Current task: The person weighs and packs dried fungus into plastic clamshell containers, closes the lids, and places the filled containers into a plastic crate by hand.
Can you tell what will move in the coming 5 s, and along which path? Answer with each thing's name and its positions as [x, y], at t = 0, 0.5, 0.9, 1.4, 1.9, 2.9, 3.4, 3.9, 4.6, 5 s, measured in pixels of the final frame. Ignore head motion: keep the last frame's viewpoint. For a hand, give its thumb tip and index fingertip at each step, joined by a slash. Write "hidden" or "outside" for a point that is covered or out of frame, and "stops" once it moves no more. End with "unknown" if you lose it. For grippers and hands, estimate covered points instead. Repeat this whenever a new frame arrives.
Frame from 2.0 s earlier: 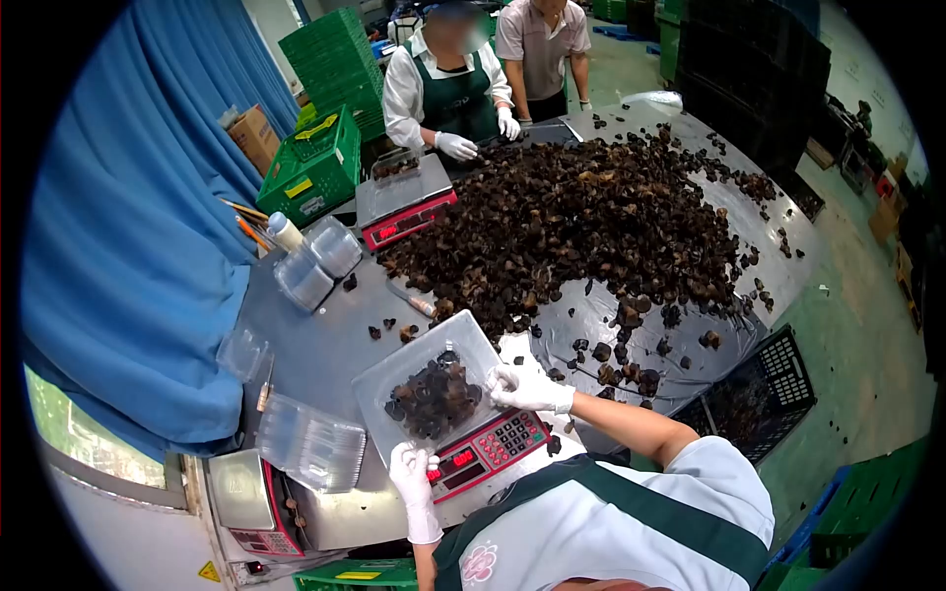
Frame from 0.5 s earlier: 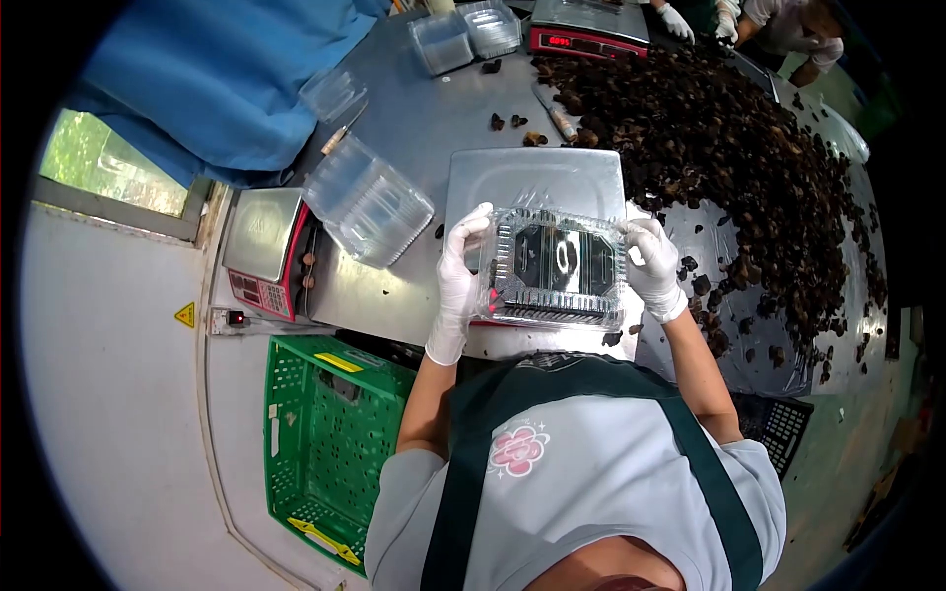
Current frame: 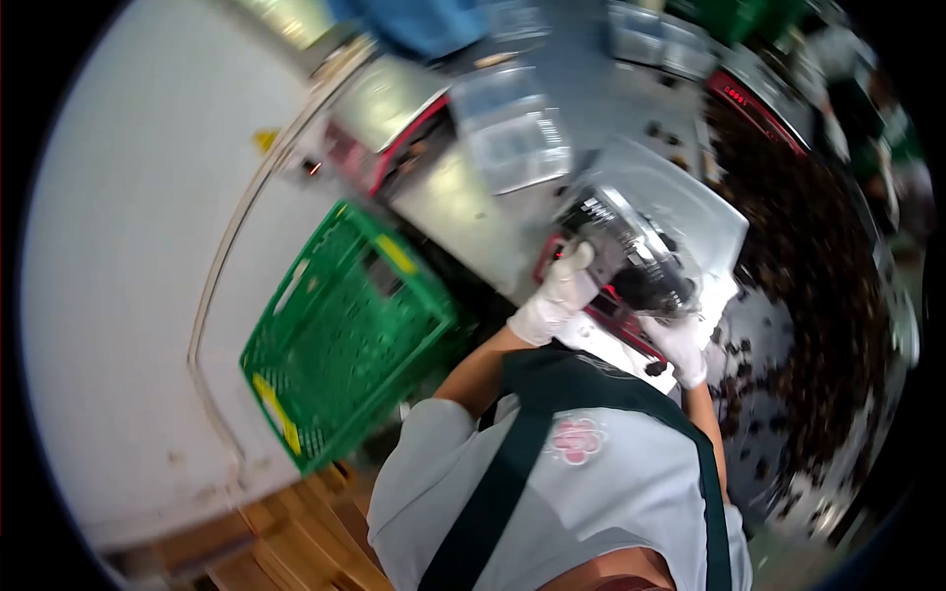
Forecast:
clear plastic clamshell container: [628, 254] [337, 296] [374, 287] hidden hidden hidden hidden hidden hidden hidden
clear plastic clamshell container: hidden hidden hidden [525, 136] [536, 142] [676, 228] stops
left hand: [580, 248]/[610, 219] [313, 289]/[317, 290] [364, 274]/[360, 278] [513, 142]/[515, 117] [537, 162]/[522, 156] [705, 431]/[740, 386] [746, 426]/[779, 399] [784, 386]/[803, 352] [843, 341]/[854, 305] [790, 364]/[808, 347]
right hand: [633, 313]/[643, 290] [595, 314]/[594, 305] [603, 319]/[604, 315] [658, 347]/[661, 343] [713, 412]/[713, 409] [722, 454]/[754, 443] [726, 459]/[754, 442] [785, 399]/[806, 390] [845, 335]/[856, 336] [798, 364]/[810, 358]

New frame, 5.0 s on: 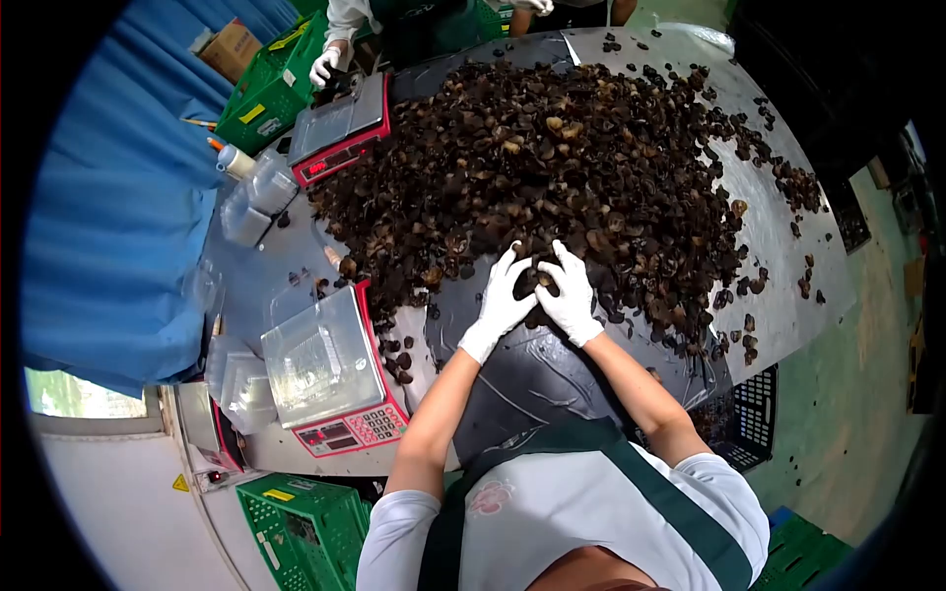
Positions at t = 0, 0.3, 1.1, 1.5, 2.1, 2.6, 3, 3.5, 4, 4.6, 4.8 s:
handful of dark dried fungus: hidden hidden hidden hidden hidden hidden hidden hidden [598, 392] [568, 381] [514, 367]
left hand: [535, 293]/[530, 260] [522, 371]/[514, 345] [538, 272]/[519, 227] [517, 372]/[513, 352] [532, 394]/[505, 346] [499, 422]/[487, 399] [507, 387]/[482, 347] [518, 431]/[514, 397] [586, 417]/[604, 363] [560, 389]/[573, 368] [517, 373]/[514, 349]
right hand: [540, 285]/[543, 265] [528, 367]/[526, 350] [546, 234]/[564, 199] [545, 374]/[549, 354] [573, 359]/[589, 323] [580, 399]/[584, 385] [538, 367]/[531, 340] [583, 390]/[597, 358] [583, 409]/[608, 362] [574, 394]/[584, 349] [568, 378]/[572, 339]

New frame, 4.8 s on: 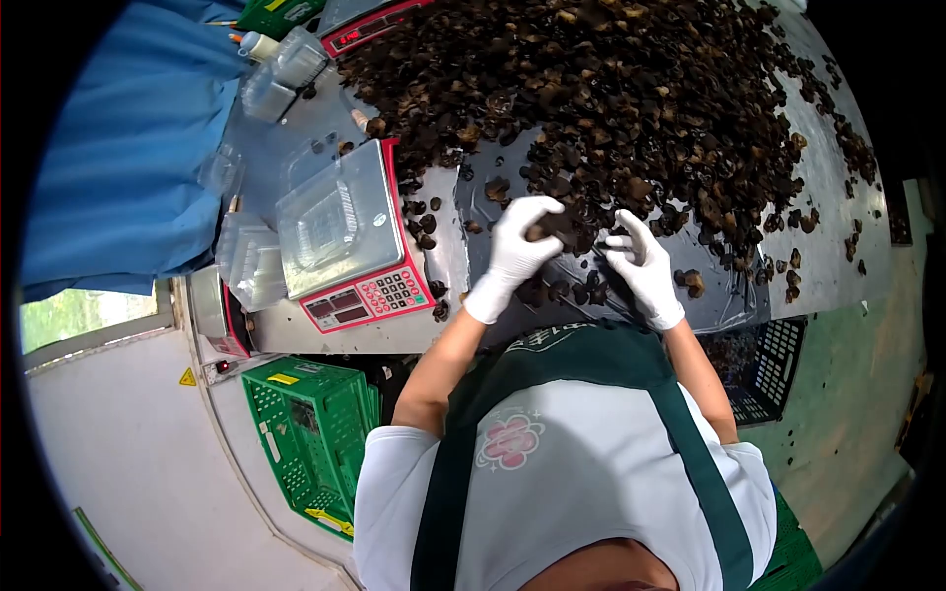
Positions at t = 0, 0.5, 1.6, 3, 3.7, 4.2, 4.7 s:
handful of dark dried fungus: [554, 229] [298, 222] [339, 212] [339, 212] hidden hidden hidden
handful of dark dried fungus: hidden hidden [581, 275] [305, 206] hidden hidden hidden
handful of dark dried fungus: hidden hidden hidden hidden hidden [525, 207] [504, 215]
left hand: [556, 239]/[555, 210] [303, 224]/[286, 209] [583, 299]/[577, 232] [316, 190]/[298, 183] [554, 208]/[520, 148] [518, 196]/[520, 184] [498, 214]/[501, 189]
right hand: [610, 257]/[619, 216] [636, 224]/[640, 198] [618, 295]/[633, 254] [631, 267]/[637, 243] [607, 238]/[612, 221] [617, 223]/[622, 205] [573, 177]/[578, 157]

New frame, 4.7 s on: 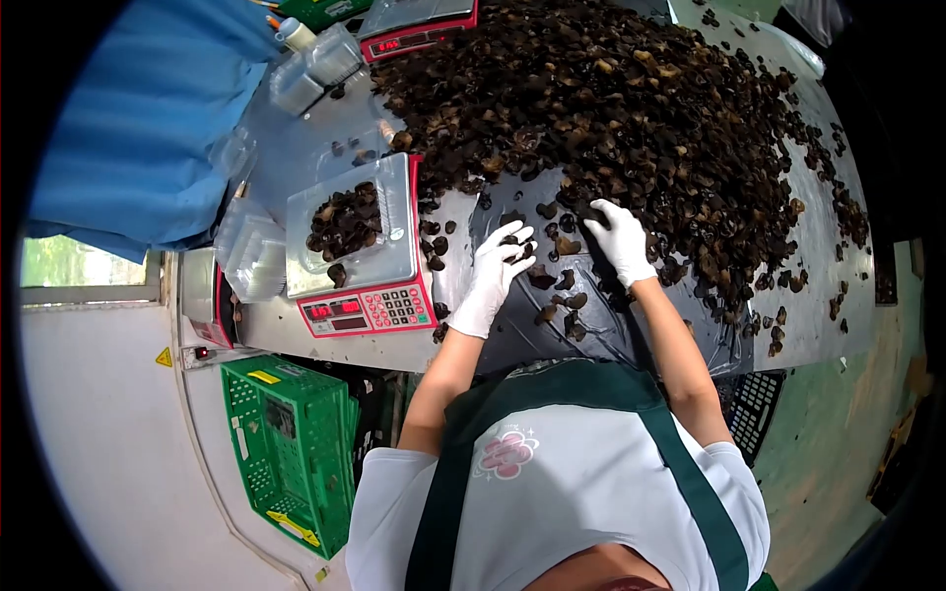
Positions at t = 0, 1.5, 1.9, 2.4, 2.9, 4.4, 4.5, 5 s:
handful of dark dried fungus: [519, 248] [560, 255] [546, 238] [530, 248] [535, 266] [270, 214] [273, 208] hidden
left hand: [514, 246]/[519, 223] [566, 257]/[562, 240] [556, 243]/[560, 237] [502, 235]/[528, 223] [518, 242]/[536, 244] [253, 198]/[264, 187] [264, 190]/[273, 180] [289, 198]/[290, 182]
right hand: [588, 221]/[595, 203] [612, 247]/[625, 220] [608, 248]/[611, 247] [582, 210]/[587, 207] [561, 261]/[563, 222] [336, 296]/[321, 279] [341, 302]/[323, 286] [479, 215]/[478, 198]

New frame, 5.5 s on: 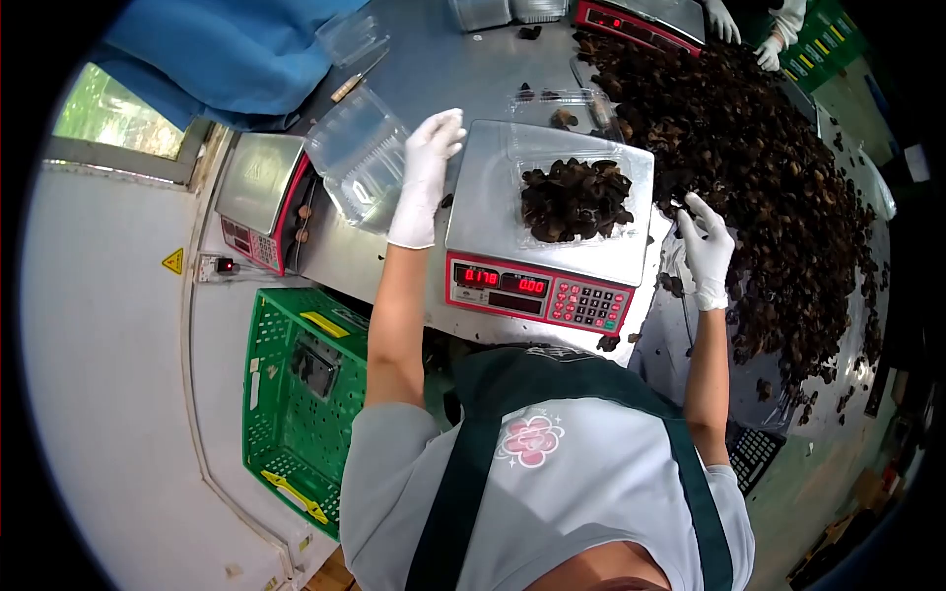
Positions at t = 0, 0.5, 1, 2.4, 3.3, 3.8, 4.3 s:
clear plastic clamshell container: [575, 201] [575, 201] [575, 201] [576, 198] [574, 291] [547, 318] [506, 347]
left hand: [455, 118]/[460, 113] [493, 123]/[496, 116] [451, 116]/[457, 112] [528, 237]/[510, 209] [516, 262]/[504, 246] [474, 280]/[460, 270] [427, 375]/[408, 300]
right hand: [681, 213]/[689, 199] [620, 164]/[618, 154] [805, 397]/[804, 387] [656, 219]/[651, 209] [655, 268]/[656, 271] [628, 291]/[630, 303] [565, 327]/[554, 323]

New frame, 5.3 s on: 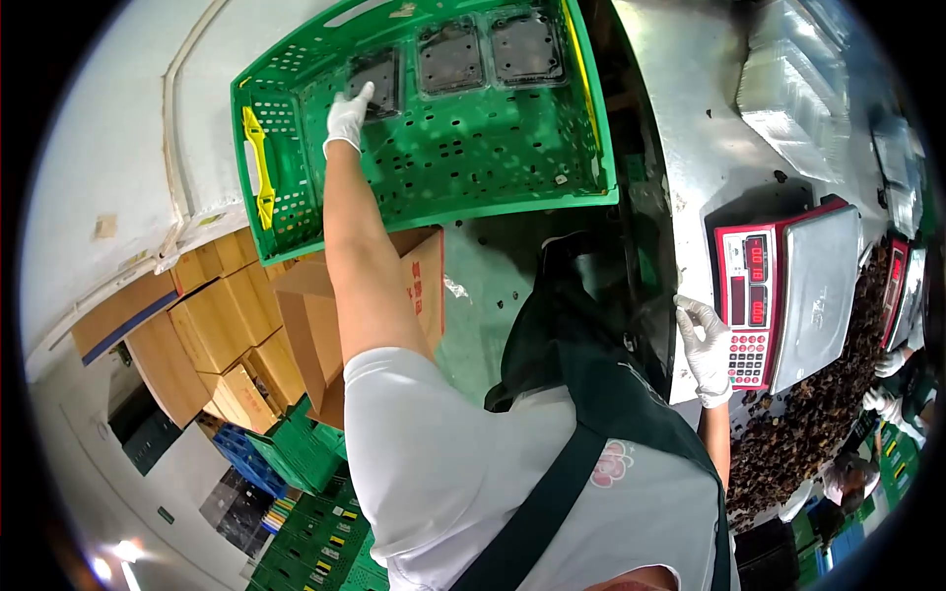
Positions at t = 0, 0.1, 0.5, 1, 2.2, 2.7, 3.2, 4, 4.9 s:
clear plastic clamshell container: hidden hidden hidden hidden [877, 295] [829, 368] stops
left hand: [375, 80]/[343, 89] [393, 90]/[356, 94] [411, 83]/[376, 83] [741, 49]/[749, 28] [837, 300]/[842, 298] [726, 448]/[757, 445] [703, 469]/[728, 471] [731, 445]/[752, 444] [729, 444]/[748, 442]
right hand: [678, 313]/[680, 298] [682, 318]/[683, 303] [684, 334]/[687, 322] [712, 365]/[713, 352] [699, 474]/[699, 465] [689, 486]/[690, 481] [687, 468]/[700, 475] [769, 472]/[768, 470] [617, 548]/[614, 546]

